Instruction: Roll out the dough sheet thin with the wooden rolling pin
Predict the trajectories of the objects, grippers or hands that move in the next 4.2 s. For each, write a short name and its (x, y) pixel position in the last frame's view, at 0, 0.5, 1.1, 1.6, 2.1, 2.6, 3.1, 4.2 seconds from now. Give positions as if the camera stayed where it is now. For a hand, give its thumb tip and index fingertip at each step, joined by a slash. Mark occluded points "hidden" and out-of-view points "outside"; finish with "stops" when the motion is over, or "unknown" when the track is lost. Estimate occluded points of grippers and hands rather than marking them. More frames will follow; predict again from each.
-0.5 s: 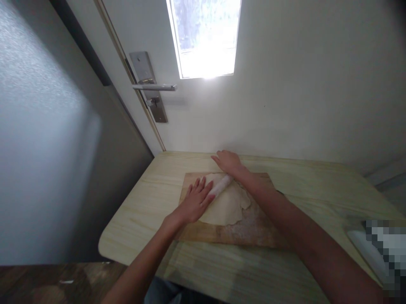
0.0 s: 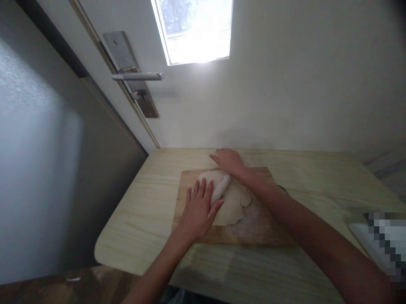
wooden rolling pin: (215, 194) (223, 193) (226, 197) (229, 200) (234, 200) (234, 197) (219, 198) (220, 194)
left hand: (222, 201)/(212, 183) (234, 215)/(220, 186) (245, 225)/(228, 190) (256, 238)/(239, 194) (268, 244)/(255, 197) (257, 230)/(253, 198) (230, 218)/(216, 192) (230, 194)/(232, 178)
right hand: (210, 155)/(217, 157) (212, 158)/(215, 156) (217, 160)/(215, 157) (222, 161)/(217, 161) (236, 165)/(227, 162) (234, 163)/(228, 160) (217, 161)/(214, 159) (192, 175)/(183, 170)

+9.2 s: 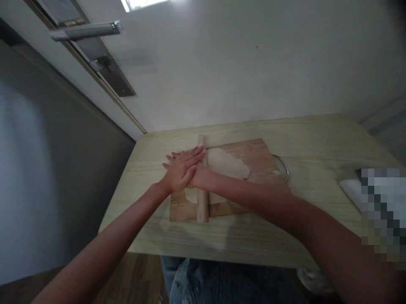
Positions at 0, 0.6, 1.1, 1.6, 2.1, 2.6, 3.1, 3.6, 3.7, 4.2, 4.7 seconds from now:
wooden rolling pin: (202, 175) (209, 174) (217, 174) (227, 174) (232, 176) (223, 176) (219, 182) (221, 186) (221, 187) (222, 190) (224, 193)
left hand: (196, 168)/(208, 155) (210, 167)/(220, 154) (226, 168)/(233, 157) (251, 167)/(254, 164) (233, 202)/(245, 175) (193, 199)/(206, 174) (206, 197)/(213, 170) (207, 202)/(221, 176) unknown
right hand: (180, 163)/(179, 152) (195, 160)/(201, 151) (195, 149)/(197, 145) (203, 161)/(202, 153) (233, 161)/(225, 151) (248, 176)/(239, 165) (246, 190)/(225, 175) (244, 189)/(222, 174) (245, 193)/(223, 176) (246, 204)/(223, 181) (248, 211)/(224, 187)

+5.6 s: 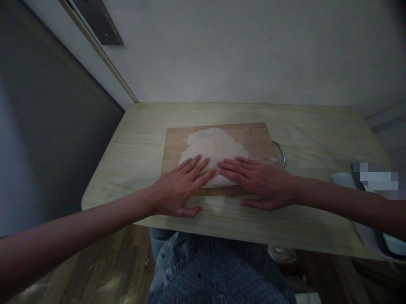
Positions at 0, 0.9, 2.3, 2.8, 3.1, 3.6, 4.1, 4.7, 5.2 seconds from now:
wooden rolling pin: (217, 181) (219, 189) (213, 174) (213, 179) (212, 184) (210, 192) (207, 179) (207, 182) (205, 189)
left hand: (199, 208)/(216, 171) (204, 200)/(208, 184) (193, 147)/(189, 137) (198, 154)/(189, 136) (198, 161)/(191, 141) (191, 174)/(186, 154) (185, 161)/(179, 145) (189, 163)/(186, 144) (181, 178)/(184, 156)
right hand: (241, 204)/(219, 173) (247, 197)/(230, 189) (234, 163)/(233, 145) (232, 176)/(229, 156) (231, 184)/(227, 164) (226, 197)/(224, 175) (226, 187)/(219, 174) (221, 187)/(218, 165) (222, 198)/(215, 177)

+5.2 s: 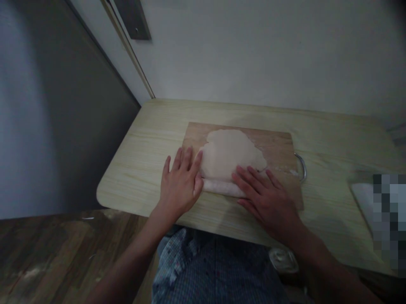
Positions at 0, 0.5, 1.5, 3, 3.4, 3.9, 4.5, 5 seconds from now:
wooden rolling pin: (222, 187) (220, 183) (219, 175) (206, 181) (203, 184) (213, 172) stops
left hand: (198, 175)/(202, 153) (198, 164)/(195, 143) (212, 139)/(206, 120) (194, 149)/(191, 136) (186, 154)/(185, 138) (211, 132)/(210, 119) (215, 129)/(209, 112) (215, 130)/(209, 114)
right hand: (238, 198)/(232, 177) (243, 198)/(236, 188) (240, 195)/(232, 176) (231, 215)/(214, 198) (234, 216)/(214, 204) (226, 208)/(219, 188) (230, 241)/(227, 240) (233, 248)/(229, 241)

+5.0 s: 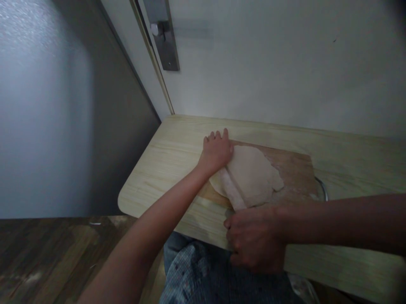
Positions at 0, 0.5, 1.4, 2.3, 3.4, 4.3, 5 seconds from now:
wooden rolling pin: (230, 188) (228, 187) (222, 189) (216, 188) (298, 155) (311, 147) (305, 148)
pale dough sheet: (246, 177) (246, 177) (246, 177) (246, 177) (246, 177) (294, 164) (239, 169)
left hand: (231, 145)/(226, 130) (234, 145)/(230, 131) (217, 150)/(222, 130) (195, 157)/(201, 144) (211, 173)/(213, 171) (346, 125)/(320, 139) (228, 155)/(222, 156)
right hand: (252, 267)/(248, 259) (248, 273)/(232, 270) (236, 288)/(221, 286) (194, 252)/(196, 251) (306, 165)/(302, 144) (308, 164)/(312, 145) (300, 165)/(308, 146)

